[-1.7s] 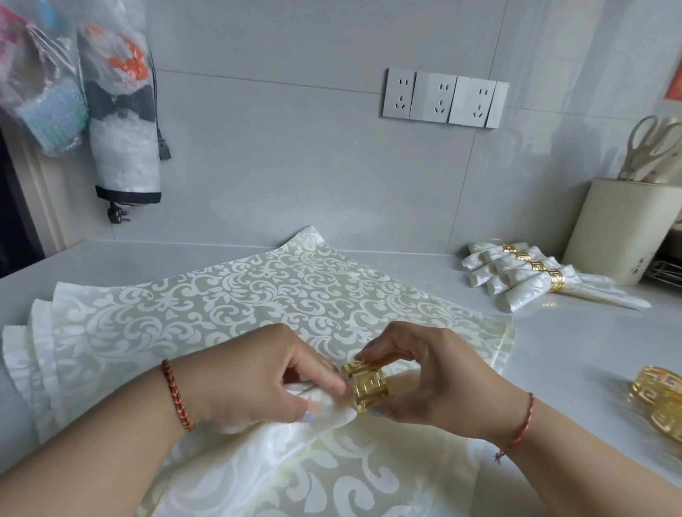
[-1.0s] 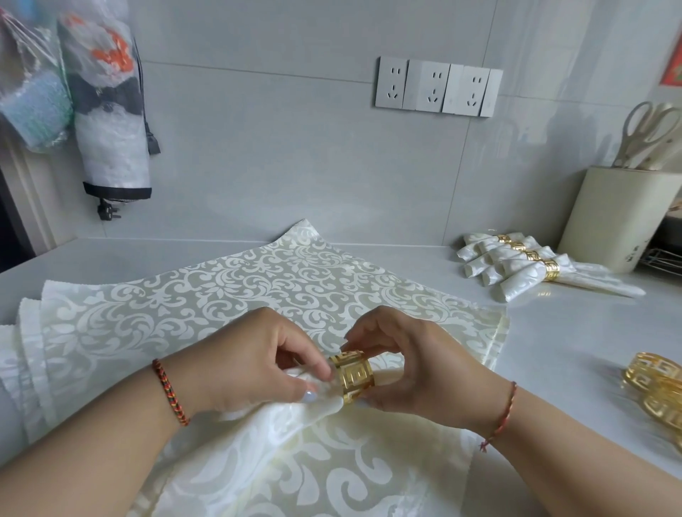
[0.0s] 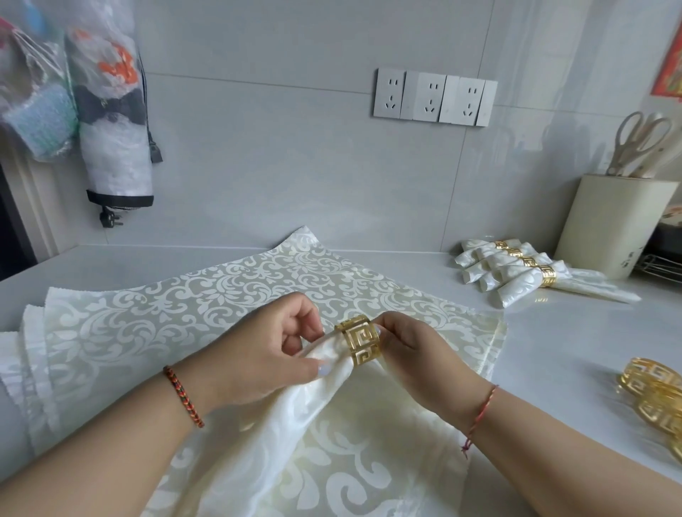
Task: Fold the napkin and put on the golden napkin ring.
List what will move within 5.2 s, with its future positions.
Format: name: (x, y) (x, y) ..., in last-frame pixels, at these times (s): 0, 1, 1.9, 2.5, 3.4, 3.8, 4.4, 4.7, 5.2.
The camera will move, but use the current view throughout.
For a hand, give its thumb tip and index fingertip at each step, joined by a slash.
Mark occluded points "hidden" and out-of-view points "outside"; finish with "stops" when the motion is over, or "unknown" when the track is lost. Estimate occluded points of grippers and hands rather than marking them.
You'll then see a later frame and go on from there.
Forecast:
white patterned napkin: (330, 362) (313, 375) (329, 368) (329, 360) (355, 323) (469, 260) (561, 287) (556, 283) (557, 288)
golden napkin ring: (359, 340) (327, 362) (346, 360) (346, 353) (371, 319) (488, 256) (579, 283) (569, 279) (567, 284)
left hand: (332, 369)/(326, 336) (337, 384)/(331, 346) (306, 338)/(295, 349) (311, 363)/(313, 333) (321, 341)/(306, 306) (435, 263)/(406, 241) (529, 291)/(540, 273) (529, 287)/(539, 265) (547, 292)/(536, 273)
right hand: (370, 323)/(371, 347) (366, 336)/(363, 317) (369, 339)/(386, 340) (366, 353)/(373, 326) (412, 305)/(415, 294) (527, 242)/(519, 240) (613, 280)/(595, 270) (600, 276)/(584, 268) (593, 273)/(584, 274)

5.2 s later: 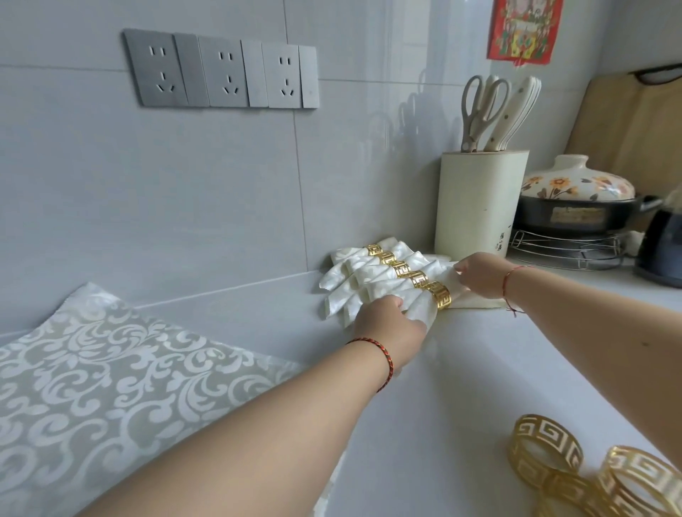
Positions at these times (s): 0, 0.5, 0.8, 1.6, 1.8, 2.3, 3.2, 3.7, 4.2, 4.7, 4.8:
white patterned napkin: (96, 405) (96, 405) (96, 405) (96, 405) (96, 405) (96, 405) (69, 470) outside outside (169, 473) (172, 472)
left hand: (414, 318)/(403, 290) (295, 353)/(285, 322) outside unknown
right hand: (465, 272)/(459, 272) (306, 297)/(307, 304) outside unknown

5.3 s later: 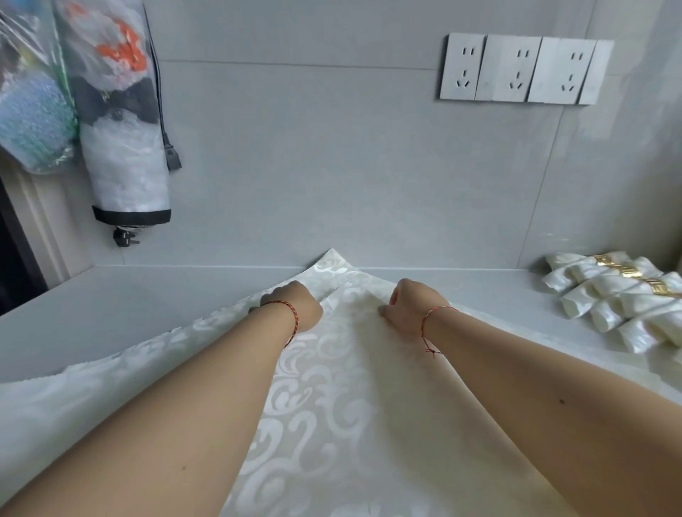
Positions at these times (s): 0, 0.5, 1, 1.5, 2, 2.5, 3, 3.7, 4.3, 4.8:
white patterned napkin: (346, 410) (353, 413) (355, 417) (358, 421) (359, 422) (360, 421) (357, 419) (355, 421) (360, 432) (357, 427)
left hand: (311, 308)/(299, 315) (311, 306)/(329, 305) (344, 320)/(329, 317) (335, 322)/(333, 319) (344, 332)/(329, 331) (330, 340)/(330, 333) (324, 338)/(327, 332) (324, 340)/(320, 329) (331, 356)/(317, 350) (328, 361)/(319, 348)
right hand: (384, 306)/(397, 313) (393, 300)/(378, 304) (365, 315)/(380, 317) (375, 318)/(375, 315) (364, 329)/(373, 323) (376, 333)/(381, 323) (368, 331)/(386, 331) (378, 335)/(388, 326) (380, 355)/(386, 344) (383, 362)/(398, 348)

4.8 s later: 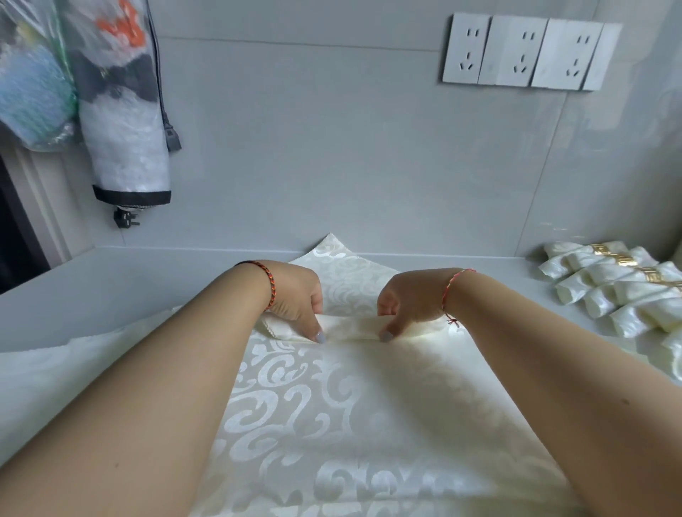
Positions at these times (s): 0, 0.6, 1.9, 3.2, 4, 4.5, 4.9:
white patterned napkin: (352, 405) (351, 397) (354, 413) (365, 430) (376, 456) (371, 443) (375, 490)
left hand: (324, 341)/(316, 328) (303, 330)/(310, 340) (291, 356)/(311, 369) (312, 388)/(306, 405) (281, 429)/(317, 445) (314, 442)/(314, 417) (275, 466)/(304, 485)
right hand: (378, 343)/(393, 330) (408, 328)/(394, 332) (420, 348)/(397, 355) (409, 397)/(420, 386) (471, 428)/(437, 430) (436, 431)/(428, 409) (502, 468)/(436, 450)

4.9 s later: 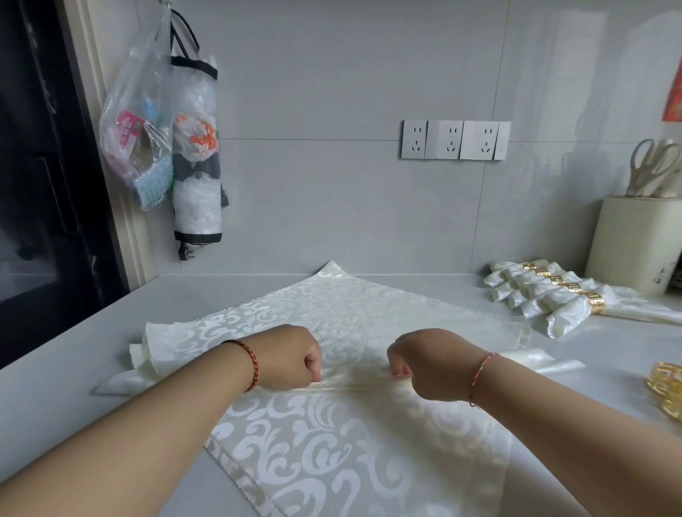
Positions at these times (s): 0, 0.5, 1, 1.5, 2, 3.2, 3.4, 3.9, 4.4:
white patterned napkin: (357, 379) (345, 377) (309, 379) (315, 387) (324, 431) (384, 403) (393, 402) (418, 422) (437, 426)
left hand: (305, 366)/(320, 378) (334, 390)/(364, 365) (272, 374)/(256, 383) (275, 392)/(265, 379) (274, 440)/(281, 433) (381, 362)/(371, 383) (385, 364)/(376, 396) (411, 389)/(390, 397) (402, 448)/(400, 438)
right hand: (421, 365)/(391, 364) (359, 400)/(346, 376) (341, 380)/(359, 370) (353, 383)/(369, 374) (379, 422)/(359, 405) (373, 375)/(382, 400) (394, 368)/(411, 404) (410, 397)/(436, 409) (425, 411)/(450, 409)

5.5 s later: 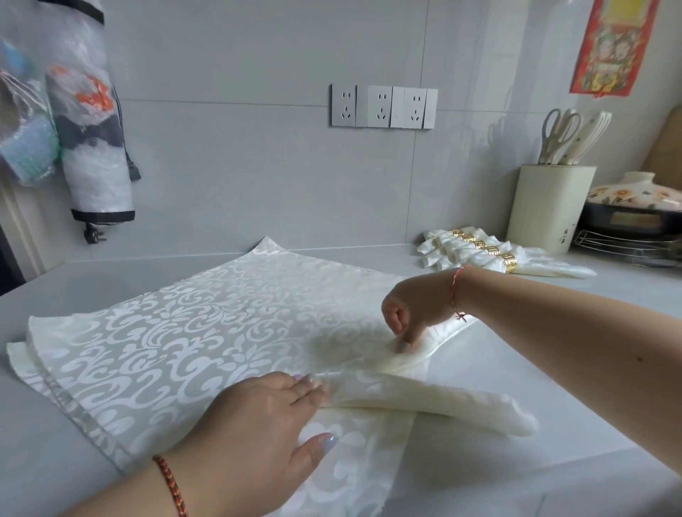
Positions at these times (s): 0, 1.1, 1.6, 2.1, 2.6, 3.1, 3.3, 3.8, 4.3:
white patterned napkin: (373, 386) (349, 386) (341, 394) (346, 385) (366, 369) (415, 366) (420, 362) (361, 320) (269, 306)
golden napkin ring: (564, 325) (564, 325) (564, 325) (564, 325) (564, 325) (564, 325) (567, 328) (501, 296) (407, 268)
left hand: (337, 451)/(330, 433) (311, 373)/(315, 389) (344, 383)/(316, 374) (338, 390)/(342, 372) (352, 366)/(379, 371) (408, 370)/(423, 362) (411, 370)/(426, 361) (352, 333)/(372, 311) (258, 330)/(273, 303)
right hand: (396, 352)/(401, 334) (369, 354)/(368, 348) (341, 379)/(344, 370) (349, 372)/(350, 362) (395, 367)/(381, 350) (515, 294)/(526, 299) (546, 323)/(592, 333) (489, 293)/(514, 300) (406, 289)/(399, 260)

